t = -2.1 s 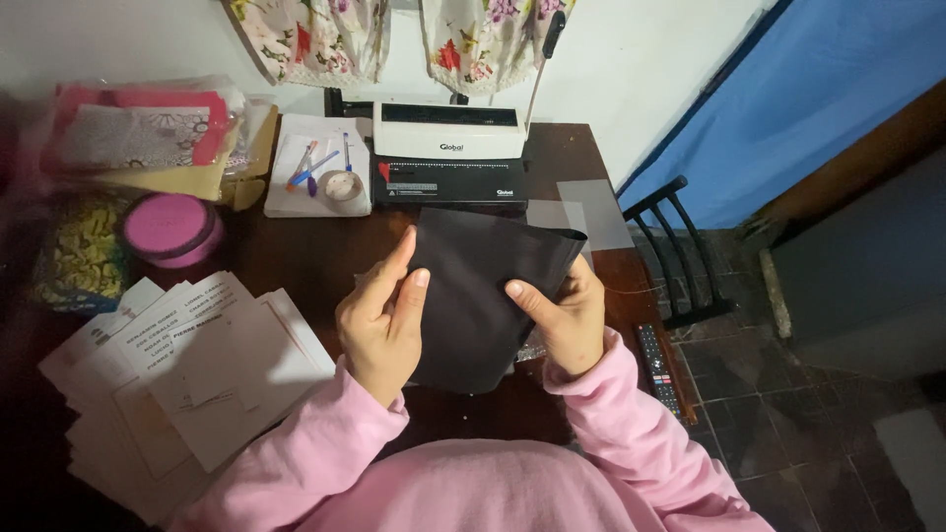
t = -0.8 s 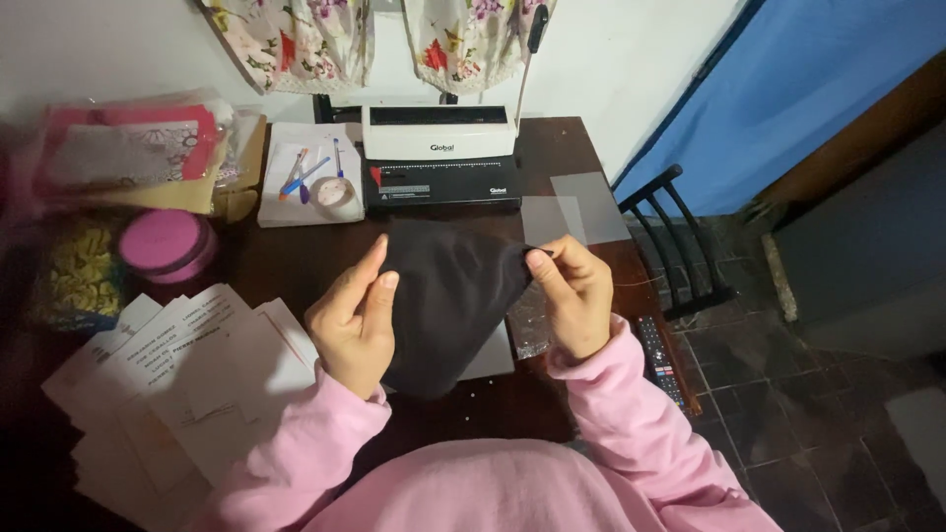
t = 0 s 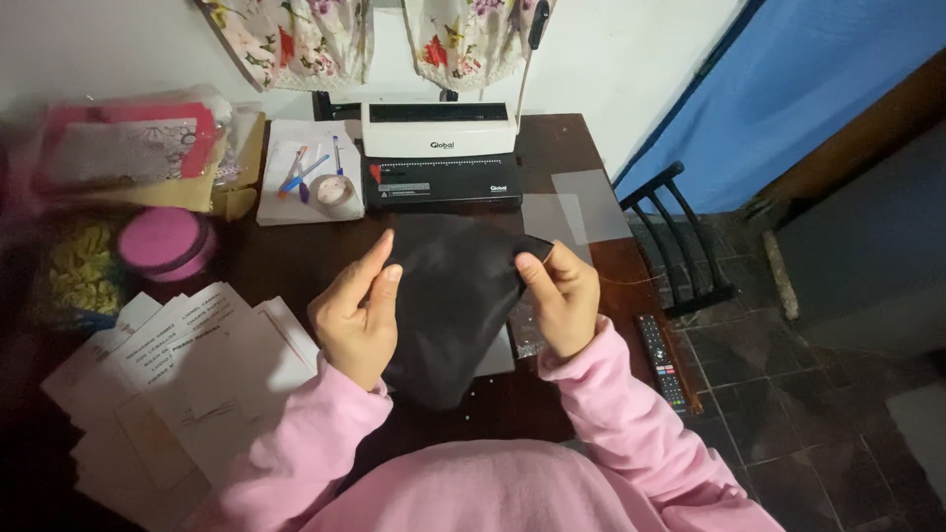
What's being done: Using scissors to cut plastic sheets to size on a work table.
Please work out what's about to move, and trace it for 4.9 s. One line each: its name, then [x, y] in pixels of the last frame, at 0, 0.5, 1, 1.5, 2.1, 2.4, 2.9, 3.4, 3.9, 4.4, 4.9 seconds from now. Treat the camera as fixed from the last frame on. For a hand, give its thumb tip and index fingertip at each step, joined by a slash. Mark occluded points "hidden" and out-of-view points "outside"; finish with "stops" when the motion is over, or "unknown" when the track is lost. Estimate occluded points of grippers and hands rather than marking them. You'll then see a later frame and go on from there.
black plastic sheet: [451, 303] [445, 296] [447, 284] [424, 260] [435, 243] [449, 232] [437, 228] [422, 222] [408, 215] [406, 212] [447, 248]
left hand: [391, 267]/[384, 238] [387, 260]/[374, 230] [388, 245]/[373, 213] [370, 232]/[350, 203] [381, 244]/[348, 204] [416, 278]/[385, 229] [405, 270]/[367, 227] [392, 267]/[350, 225] [383, 264]/[339, 218] [383, 265]/[340, 221] [415, 286]/[391, 234]
right hand: [520, 261]/[513, 261] [505, 268]/[498, 270] [490, 267]/[497, 286] [472, 275]/[487, 293] [484, 262]/[503, 286] [494, 258]/[499, 276] [489, 270]/[501, 297] [475, 285]/[487, 309] [467, 296]/[472, 312] [467, 295]/[480, 317] [489, 277]/[458, 267]

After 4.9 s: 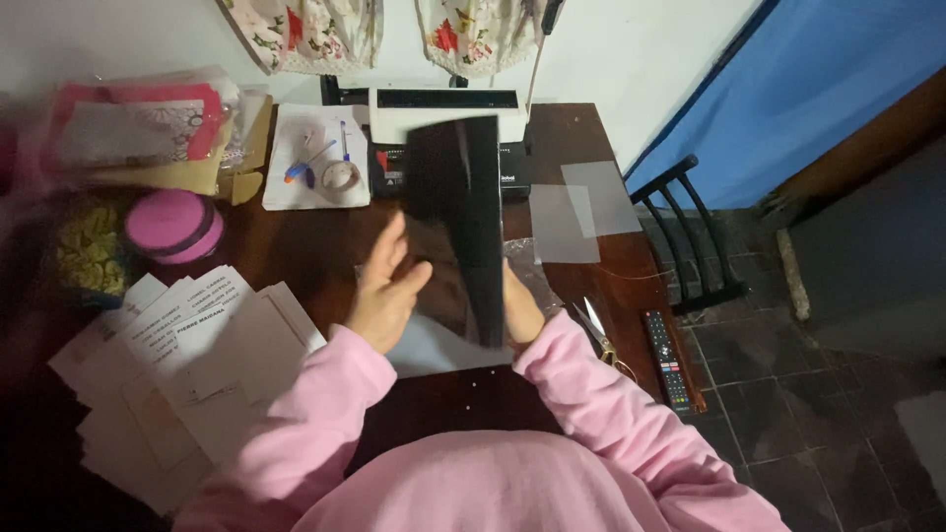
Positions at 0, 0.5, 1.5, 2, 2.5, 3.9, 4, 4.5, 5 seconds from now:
black plastic sheet: [455, 229] [416, 239] [439, 231] [445, 222] [417, 187] [281, 108] [291, 115] [277, 92] [307, 120]
gold-handled scissors: [605, 344] hidden hidden hidden [600, 329] [573, 306] [535, 299] [363, 290] [367, 297]
left hand: [422, 267]/[398, 214] [370, 258]/[374, 239] [336, 257]/[315, 235] [349, 260]/[300, 187] [343, 233]/[340, 199] [190, 219]/[147, 175] [192, 221]/[149, 176] [191, 182]/[151, 139] [236, 225]/[201, 179]
right hand: [497, 260]/[465, 250] [494, 252]/[470, 245] [533, 249]/[535, 230] [546, 237]/[545, 213] [576, 331]/[593, 326] [583, 335]/[579, 328] [560, 344]/[547, 325] [441, 345]/[435, 321] [452, 363]/[440, 340]

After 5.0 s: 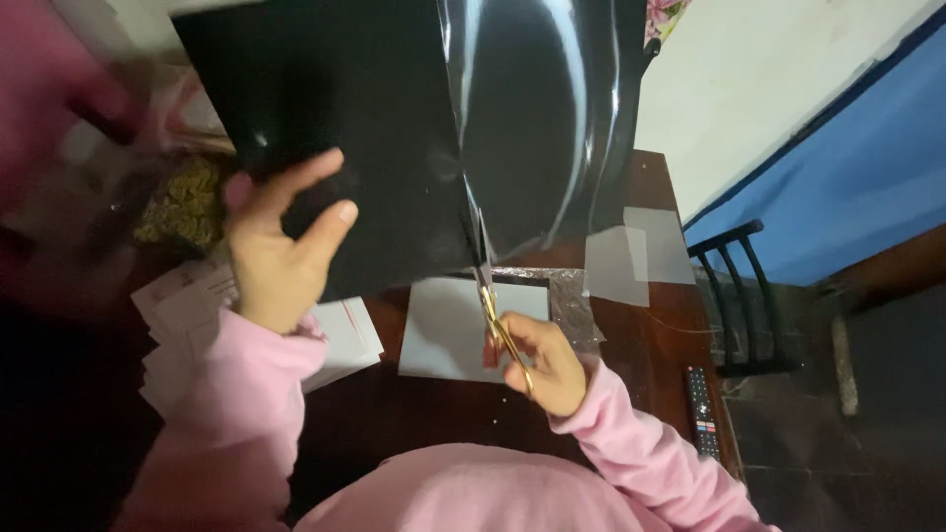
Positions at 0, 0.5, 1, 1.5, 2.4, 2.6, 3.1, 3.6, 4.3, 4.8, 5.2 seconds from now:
black plastic sheet: [436, 133] [488, 247] [507, 250] [499, 234] [491, 224] [489, 223] [472, 253] [468, 249] [453, 251] stops
gold-handled scissors: [486, 296] [523, 367] [523, 361] [518, 356] [517, 353] [515, 354] [509, 342] [504, 340] [500, 310] stops
left hand: [353, 211]/[338, 166] [428, 285]/[426, 252] [442, 283]/[442, 249] [432, 278]/[430, 244] [428, 272]/[423, 239] [424, 271]/[418, 238] [427, 284]/[427, 251] [422, 284]/[418, 251] [421, 291]/[418, 258] stops
right hand: [510, 380]/[494, 357] [533, 414]/[522, 419] [531, 411]/[522, 418] [524, 412]/[522, 414] [517, 409]/[525, 416] [515, 408]/[528, 417] [508, 382]/[510, 392] [499, 383]/[508, 391] [494, 358]/[501, 369] [489, 362]/[501, 370] [490, 366]/[503, 373]

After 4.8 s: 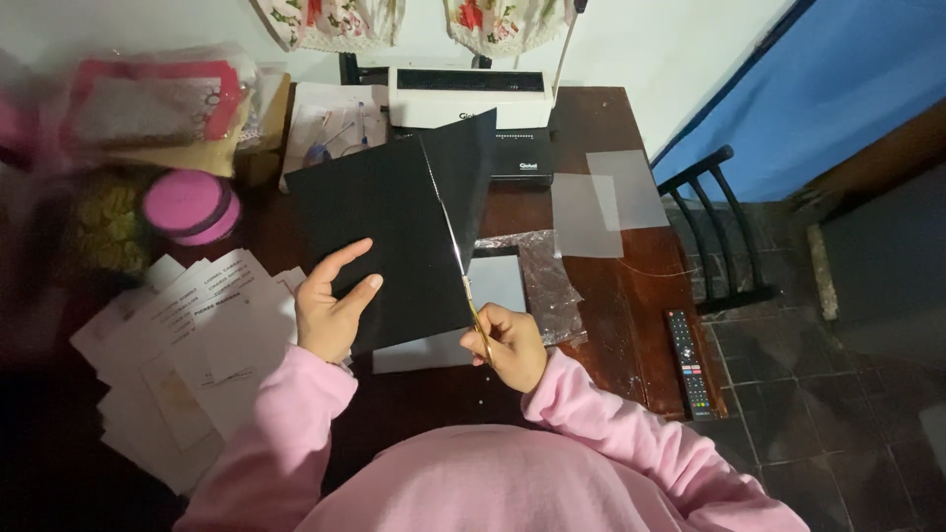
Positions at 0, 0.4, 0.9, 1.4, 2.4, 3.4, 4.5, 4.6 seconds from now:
black plastic sheet: [396, 233] [398, 235] [415, 266] [410, 261] [400, 292] [405, 304] [345, 283] [362, 284]
gold-handled scissors: [467, 285] [469, 286] [478, 275] [478, 276] [462, 301] [458, 301] [526, 323] [529, 321]
left hand: [379, 280]/[368, 245] [378, 283]/[369, 246] [391, 302]/[388, 262] [388, 299]/[380, 253] [399, 234]/[448, 203] [407, 252]/[457, 219] [364, 238]/[399, 205] [379, 244]/[412, 209]
right hand: [463, 337]/[478, 343] [466, 341]/[481, 345] [480, 330]/[484, 333] [475, 330]/[491, 336] [471, 359]/[487, 357] [459, 356]/[482, 356] [531, 350]/[539, 342] [535, 346]/[545, 340]

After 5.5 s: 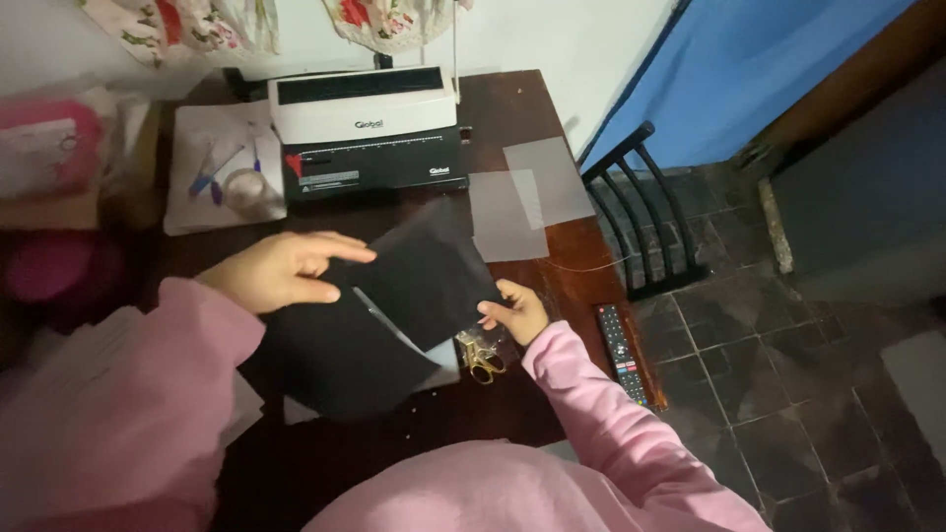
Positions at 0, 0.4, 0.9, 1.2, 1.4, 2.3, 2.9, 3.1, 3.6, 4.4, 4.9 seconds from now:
black plastic sheet: [340, 359] [307, 374] [331, 376] [347, 339] [389, 328] [556, 216] [537, 204] [529, 213] stops
black plastic half sheet: [429, 273] [580, 166] [566, 175] [550, 172] [540, 159] stops
gold-handled scissors: [476, 352] [476, 352] [476, 352] [476, 352] [476, 352] [476, 352] [476, 352] [476, 352] [476, 352] [445, 338] outside
translucent plastic sheet: [436, 362] [436, 362] [436, 362] [436, 362] [436, 362] [436, 362] [436, 362] [436, 362] [436, 362] [363, 338] [317, 347]
left hand: [335, 297]/[371, 258] [285, 330]/[292, 314] [278, 337]/[283, 325] [326, 308]/[334, 274] [370, 275]/[378, 245] [298, 399]/[300, 384] [292, 432]/[286, 415] [301, 426]/[297, 407] [320, 423]/[321, 367] [323, 406]/[323, 403] [218, 357]/[205, 348]
right hand: [480, 307]/[479, 296] [599, 213]/[603, 213] [593, 200]/[609, 190] [572, 199]/[596, 178] [512, 237]/[515, 214] [564, 176]/[558, 169] [500, 248]/[518, 217] [484, 273]/[511, 244] [459, 288]/[483, 252] [479, 363]/[480, 332] [418, 346]/[417, 340]

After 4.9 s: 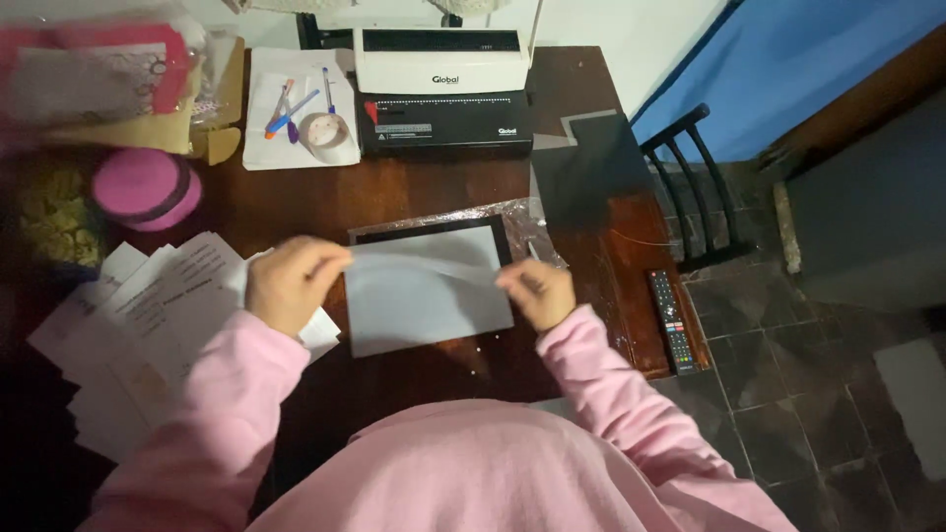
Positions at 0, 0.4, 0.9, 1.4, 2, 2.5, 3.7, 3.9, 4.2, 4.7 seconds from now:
translucent plastic sheet: [424, 266] [423, 262] [434, 222] [447, 250] [451, 245] [453, 248] [448, 256] [441, 259] [442, 263] [438, 271]
left hand: [345, 260]/[338, 249] [337, 263]/[342, 251] [403, 249]/[404, 225] [405, 244]/[404, 229] [403, 226]/[402, 205] [407, 230]/[378, 180] [403, 235]/[374, 187] [398, 236]/[370, 189] [397, 243]/[372, 197] [391, 248]/[368, 206]
right hand: [502, 281]/[501, 275] [546, 240]/[516, 232] [430, 281]/[467, 197] [475, 247]/[470, 215] [476, 244]/[479, 224] [477, 245]/[480, 225] [475, 254]/[482, 241] [488, 244]/[484, 224] [490, 235]/[488, 232] [497, 224]/[493, 234]

